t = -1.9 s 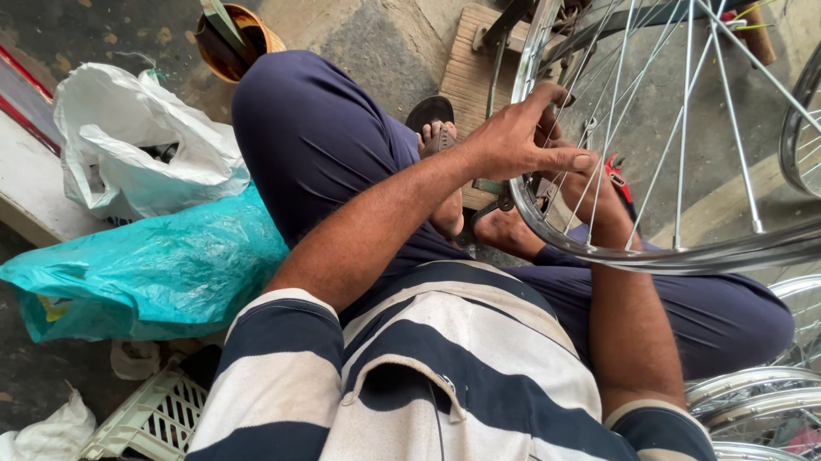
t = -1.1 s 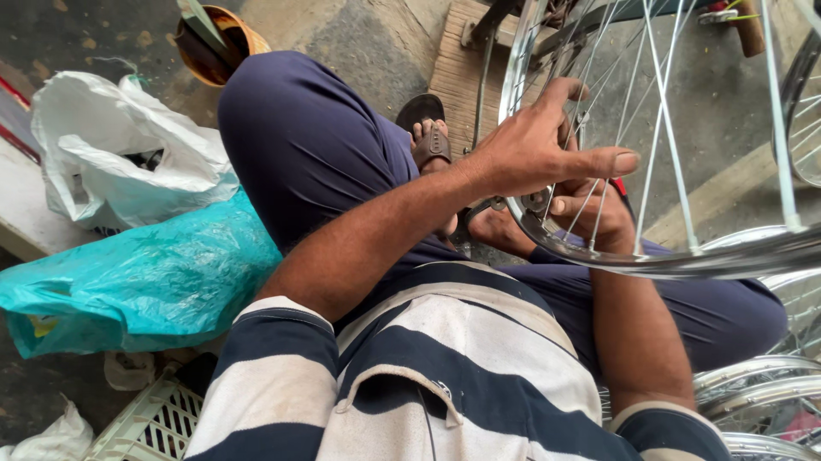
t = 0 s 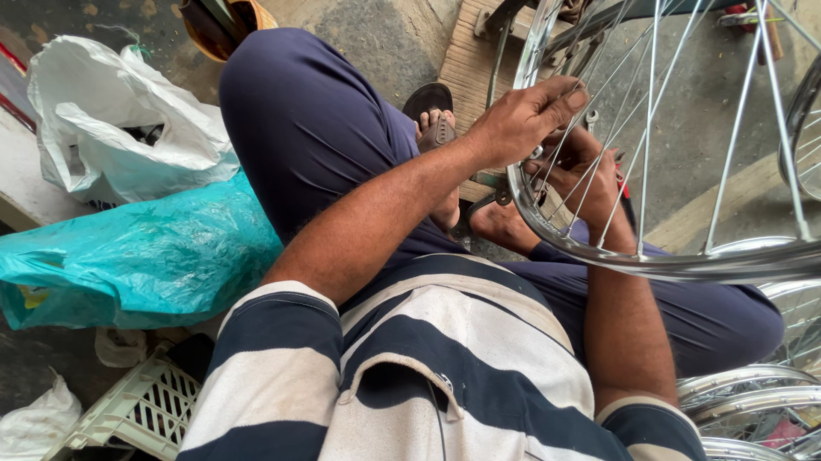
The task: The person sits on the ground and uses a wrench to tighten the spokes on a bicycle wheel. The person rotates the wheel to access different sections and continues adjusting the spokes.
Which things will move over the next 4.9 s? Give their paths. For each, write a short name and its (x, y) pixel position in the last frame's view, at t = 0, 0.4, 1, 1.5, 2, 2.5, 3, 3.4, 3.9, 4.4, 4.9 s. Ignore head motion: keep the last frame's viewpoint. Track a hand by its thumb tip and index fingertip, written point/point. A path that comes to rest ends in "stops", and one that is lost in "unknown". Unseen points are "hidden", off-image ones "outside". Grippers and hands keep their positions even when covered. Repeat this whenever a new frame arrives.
chrome spoked bicycle wheel: (680, 109) (680, 110) (688, 112) (688, 109) (686, 113) (691, 82) outside (678, 109) (647, 136) (647, 135) (687, 122)
small round metal spoke wrench: (536, 152) (530, 161) (536, 159) (553, 155) (536, 163) hidden hidden hidden (605, 132) (609, 129) (561, 144)
left hand: (578, 100)/(575, 86) (585, 107)/(576, 89) (586, 107)/(579, 90) (567, 130)/(552, 128) (564, 123)/(550, 120) (559, 118)/(552, 102) (687, 193)/(655, 169) (517, 218)/(524, 206) (504, 220)/(511, 205) (502, 218)/(512, 199) (563, 150)/(559, 149)
right hand: (529, 163)/(540, 138) (519, 175)/(538, 151) (528, 163)/(533, 136) (563, 142)/(566, 130) (528, 170)/(540, 151) (533, 167)/(535, 137) (556, 128)/(559, 111) (596, 133)/(587, 134) (602, 138)/(608, 137) (605, 132)/(609, 130) (562, 152)/(564, 140)

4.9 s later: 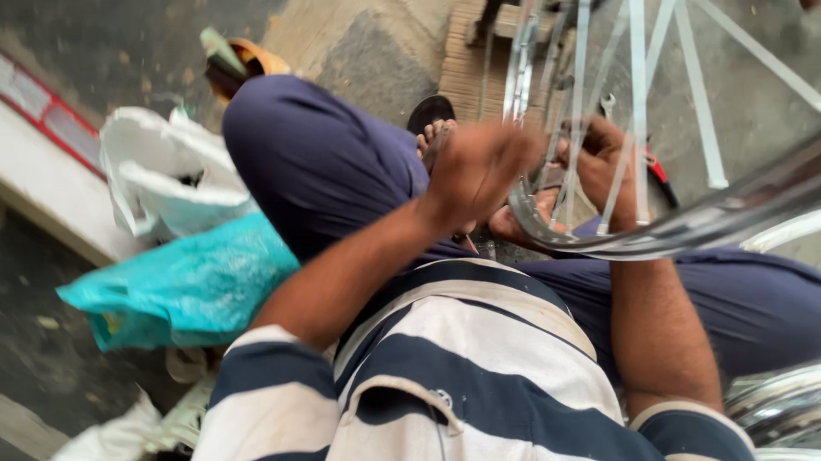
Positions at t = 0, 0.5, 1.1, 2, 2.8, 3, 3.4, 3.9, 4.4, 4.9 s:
chrome spoked bicycle wheel: (661, 102) (679, 73) (695, 39) (705, 24) (703, 50) (708, 46) (709, 42) (707, 51) (704, 59) (703, 57)
small round metal spoke wrench: (559, 136) (542, 143) (538, 141) (572, 141) (548, 148) (549, 148) (543, 150) (574, 133) (546, 153) (558, 146)
left hand: (535, 148)/(538, 146) (552, 105)/(557, 98) (537, 154)/(543, 129) (577, 118)/(555, 56) (552, 166)/(558, 142) (556, 168)/(549, 141) (559, 161)/(552, 121) (563, 95)/(565, 97) (559, 137)/(558, 125) (557, 150)/(551, 112)
right hand: (561, 144)/(563, 131) (543, 141)/(546, 123) (549, 162)/(557, 135) (577, 131)/(574, 120) (574, 152)/(580, 135) (576, 138)/(573, 131) (555, 149)/(556, 137) (575, 132)/(578, 118) (545, 156)/(545, 137) (563, 158)/(557, 136)

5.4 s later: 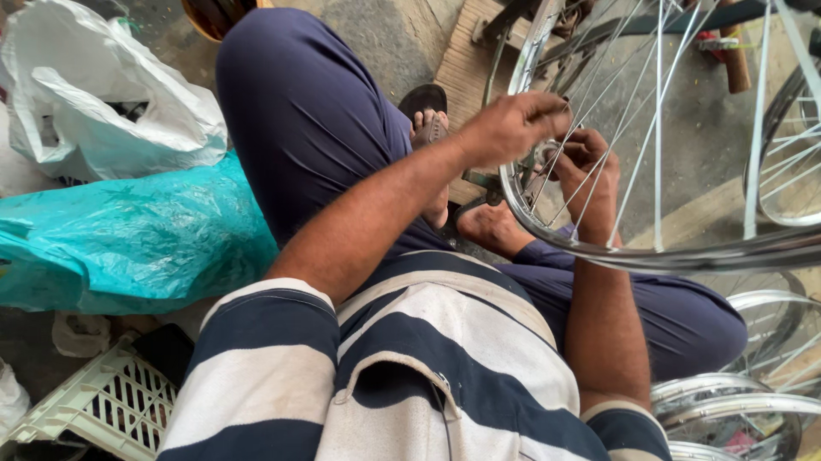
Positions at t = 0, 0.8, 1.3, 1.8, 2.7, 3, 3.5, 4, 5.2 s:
chrome spoked bicycle wheel: (673, 109) (678, 114) (692, 89) outside (677, 151) (683, 154) (680, 152) (668, 126) (691, 129)
small round metal spoke wrench: (545, 154) (522, 166) hidden hidden (590, 147) (592, 149) (556, 160) (538, 164) (547, 181)
left hand: (566, 121)/(566, 115) (540, 156)/(540, 141) (526, 159)/(530, 123) (740, 261)/(703, 219) (544, 255)/(542, 237) (551, 261)/(553, 241) (568, 171)/(541, 164) (581, 125)/(568, 73) (597, 143)/(584, 57)
right hand: (551, 148)/(555, 136) (527, 169)/(532, 150) (536, 152)/(529, 142) (535, 140)/(543, 126) (595, 151)/(601, 145) (595, 151)/(602, 141) (555, 159)/(557, 140) (543, 156)/(543, 144) (562, 183)/(556, 157)

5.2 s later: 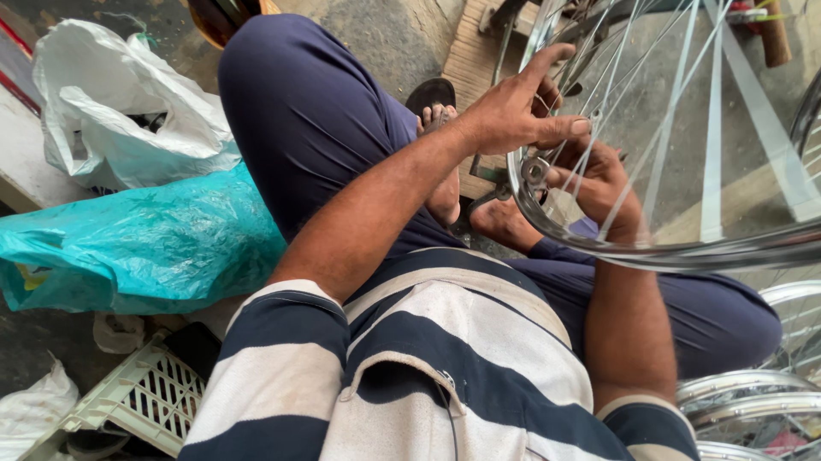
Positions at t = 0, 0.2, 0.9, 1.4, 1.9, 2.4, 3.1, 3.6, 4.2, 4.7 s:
chrome spoked bicycle wheel: (680, 109) (674, 110) (673, 108) (670, 111) (657, 106) (658, 119) (658, 145) (628, 145) outside outside
small round metal spoke wrench: (535, 172) (540, 188) (535, 170) (532, 150) (528, 151) (527, 156) (579, 129) (529, 154) hidden hidden
left hand: (581, 130)/(568, 44) (584, 133)/(570, 46) (565, 120)/(560, 62) (557, 124)/(557, 74) (557, 124)/(556, 72) (558, 126)/(559, 76) (554, 110)/(552, 91) (545, 135)/(547, 118) (494, 162)/(502, 141) (498, 145)/(491, 132)
right hand: (549, 173)/(544, 147) (563, 199)/(544, 166) (539, 168)/(537, 154) (538, 147)/(538, 129) (537, 152)/(532, 133) (534, 159)/(527, 138) (577, 137)/(577, 125) (525, 163)/(527, 131) (501, 170)/(503, 152) (511, 144)/(509, 132)

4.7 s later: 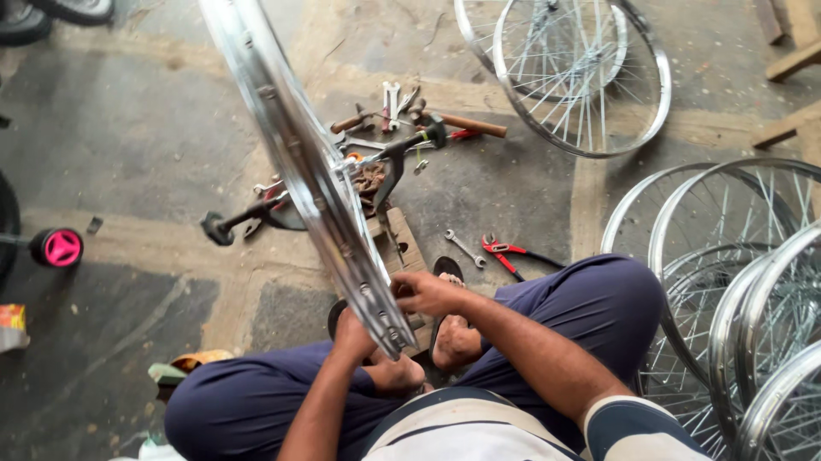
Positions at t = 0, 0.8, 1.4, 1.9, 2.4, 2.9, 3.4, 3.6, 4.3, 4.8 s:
chrome spoked bicycle wheel: (321, 173) (387, 238) (435, 247) (436, 246) (414, 250) (428, 253) stops
small round metal spoke wrench: hidden hidden (432, 249) (432, 264) (438, 260) (425, 262) stops
left hand: (389, 310)/(382, 304) (396, 359)/(385, 354) (396, 357)/(390, 346) (412, 374)/(391, 356) (336, 268)/(361, 252) (368, 317)/(369, 314) (382, 315)/(383, 321) stops
right hand: (393, 303)/(389, 296) (429, 269)/(429, 258) (430, 257)/(436, 250) (430, 260)/(439, 252) (430, 256)/(435, 249) (427, 260)/(432, 253) (434, 261)/(438, 255) (433, 255)/(435, 255) (428, 262)/(433, 254) (430, 261)/(435, 255)

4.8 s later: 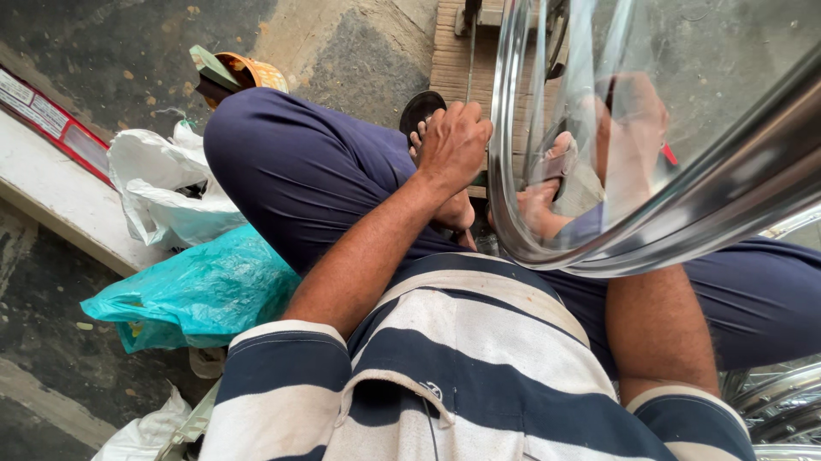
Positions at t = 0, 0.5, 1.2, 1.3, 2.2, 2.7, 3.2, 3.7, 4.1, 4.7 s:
chrome spoked bicycle wheel: (648, 102) (656, 102) (650, 100) (652, 100) (658, 36) (671, 38) (681, 47) (684, 53) (672, 87) (659, 98)
small round metal spoke wrench: (590, 102) (591, 102) (583, 107) (585, 108) (539, 119) (533, 119) (530, 125) stops
left hand: (476, 136)/(475, 141) (477, 183)/(480, 181) (504, 234)/(499, 217) (503, 233)/(498, 216) (551, 62)/(528, 17) (567, 84)/(557, 30) (567, 81)/(557, 27) (559, 86)/(550, 29) (549, 93)/(545, 40) (547, 94)/(543, 42)
right hand: (591, 101)/(605, 95) (597, 100)/(607, 96) (589, 97)/(600, 91) (590, 94)/(601, 87) (541, 115)/(542, 101) (529, 123)/(541, 112) (524, 126)/(530, 99) (525, 131)/(535, 110) (527, 129)/(527, 85) (521, 134)/(525, 76)

